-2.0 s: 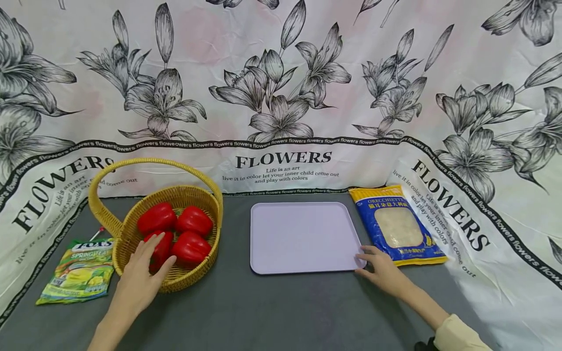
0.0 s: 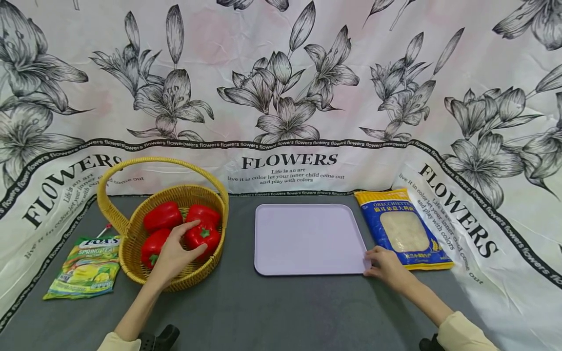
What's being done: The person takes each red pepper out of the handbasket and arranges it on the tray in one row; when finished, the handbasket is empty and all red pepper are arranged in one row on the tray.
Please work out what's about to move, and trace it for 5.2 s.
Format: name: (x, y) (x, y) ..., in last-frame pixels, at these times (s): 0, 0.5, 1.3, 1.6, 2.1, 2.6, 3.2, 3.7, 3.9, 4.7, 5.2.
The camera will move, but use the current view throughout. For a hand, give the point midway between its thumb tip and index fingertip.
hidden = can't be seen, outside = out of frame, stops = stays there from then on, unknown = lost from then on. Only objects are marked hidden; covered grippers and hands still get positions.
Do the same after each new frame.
red bell pepper: (203, 239) (200, 242) (191, 236) (194, 235) (213, 238) (253, 241) (301, 225) (312, 215) (320, 214) (333, 211) (340, 214)
lavender plastic tray: (311, 239) (310, 239) (311, 239) (311, 239) (310, 239) (311, 245) (309, 251) stops
left hand: (209, 232) (206, 236) (194, 227) (197, 226) (217, 229) (258, 233) (305, 219) (316, 208) (324, 207) (337, 204) (341, 209)
right hand: (366, 265) (369, 265) (368, 266) (366, 270) (364, 271) (365, 275) (368, 282) stops

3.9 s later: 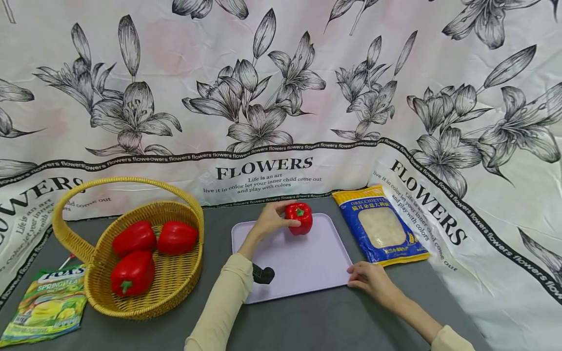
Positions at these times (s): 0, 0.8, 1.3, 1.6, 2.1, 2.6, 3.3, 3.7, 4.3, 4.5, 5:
red bell pepper: (299, 218) (312, 214) (319, 217) (318, 213) (319, 212) stops
left hand: (303, 211) (315, 207) (319, 211) (319, 208) (319, 206) (322, 206) (320, 206) (303, 209) (242, 245) (202, 260) (139, 270)

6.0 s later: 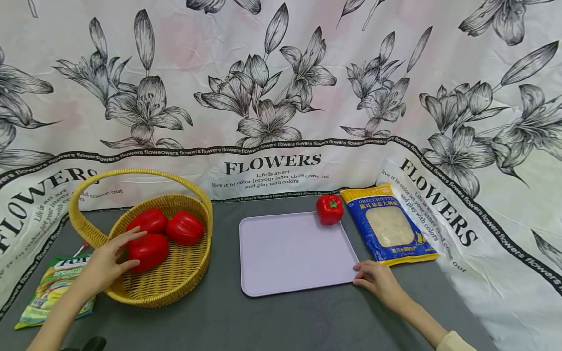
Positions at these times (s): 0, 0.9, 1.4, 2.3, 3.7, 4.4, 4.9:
red bell pepper: (148, 252) (158, 261) (174, 256) (183, 254) (180, 257) (181, 247) (193, 238)
left hand: (151, 247) (169, 255) (184, 250) (192, 249) (182, 254) (179, 239) (191, 232)

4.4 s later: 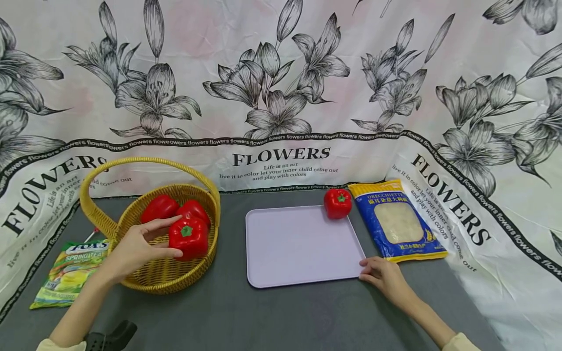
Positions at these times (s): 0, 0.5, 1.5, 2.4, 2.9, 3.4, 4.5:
red bell pepper: (189, 238) (201, 230) (288, 222) (299, 207) (304, 206) (310, 204) (314, 205)
left hand: (188, 230) (199, 224) (289, 218) (301, 202) (304, 200) (311, 199) (315, 200)

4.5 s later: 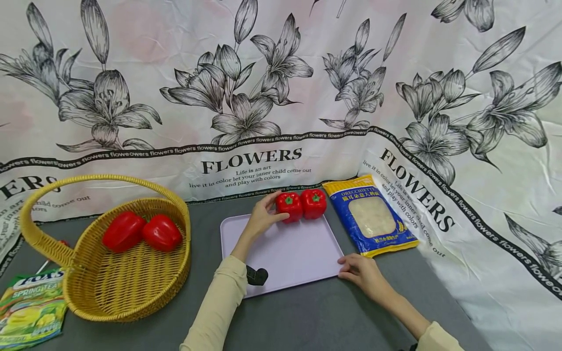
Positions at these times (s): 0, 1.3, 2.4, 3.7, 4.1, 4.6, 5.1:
red bell pepper: (162, 233) (160, 232) (165, 251) (165, 254) (164, 254) (156, 252) (155, 251)
left hand: (289, 202) (153, 225) (165, 240) (169, 249) (167, 251) (158, 243) (157, 240)

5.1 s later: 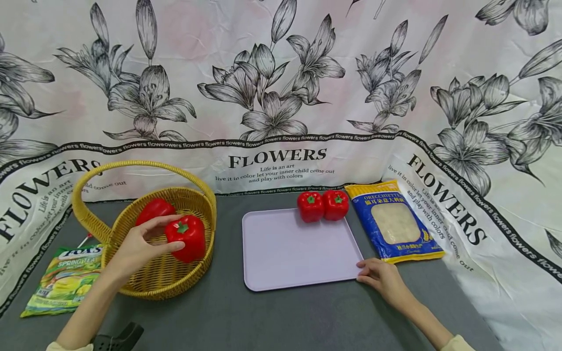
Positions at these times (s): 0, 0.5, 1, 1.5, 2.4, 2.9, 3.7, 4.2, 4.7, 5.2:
red bell pepper: (186, 238) (186, 239) (195, 243) (240, 242) (279, 212) (285, 208) stops
left hand: (187, 228) (189, 230) (197, 232) (242, 234) (281, 205) (288, 201) (287, 205) (222, 222) (180, 210) (173, 214)

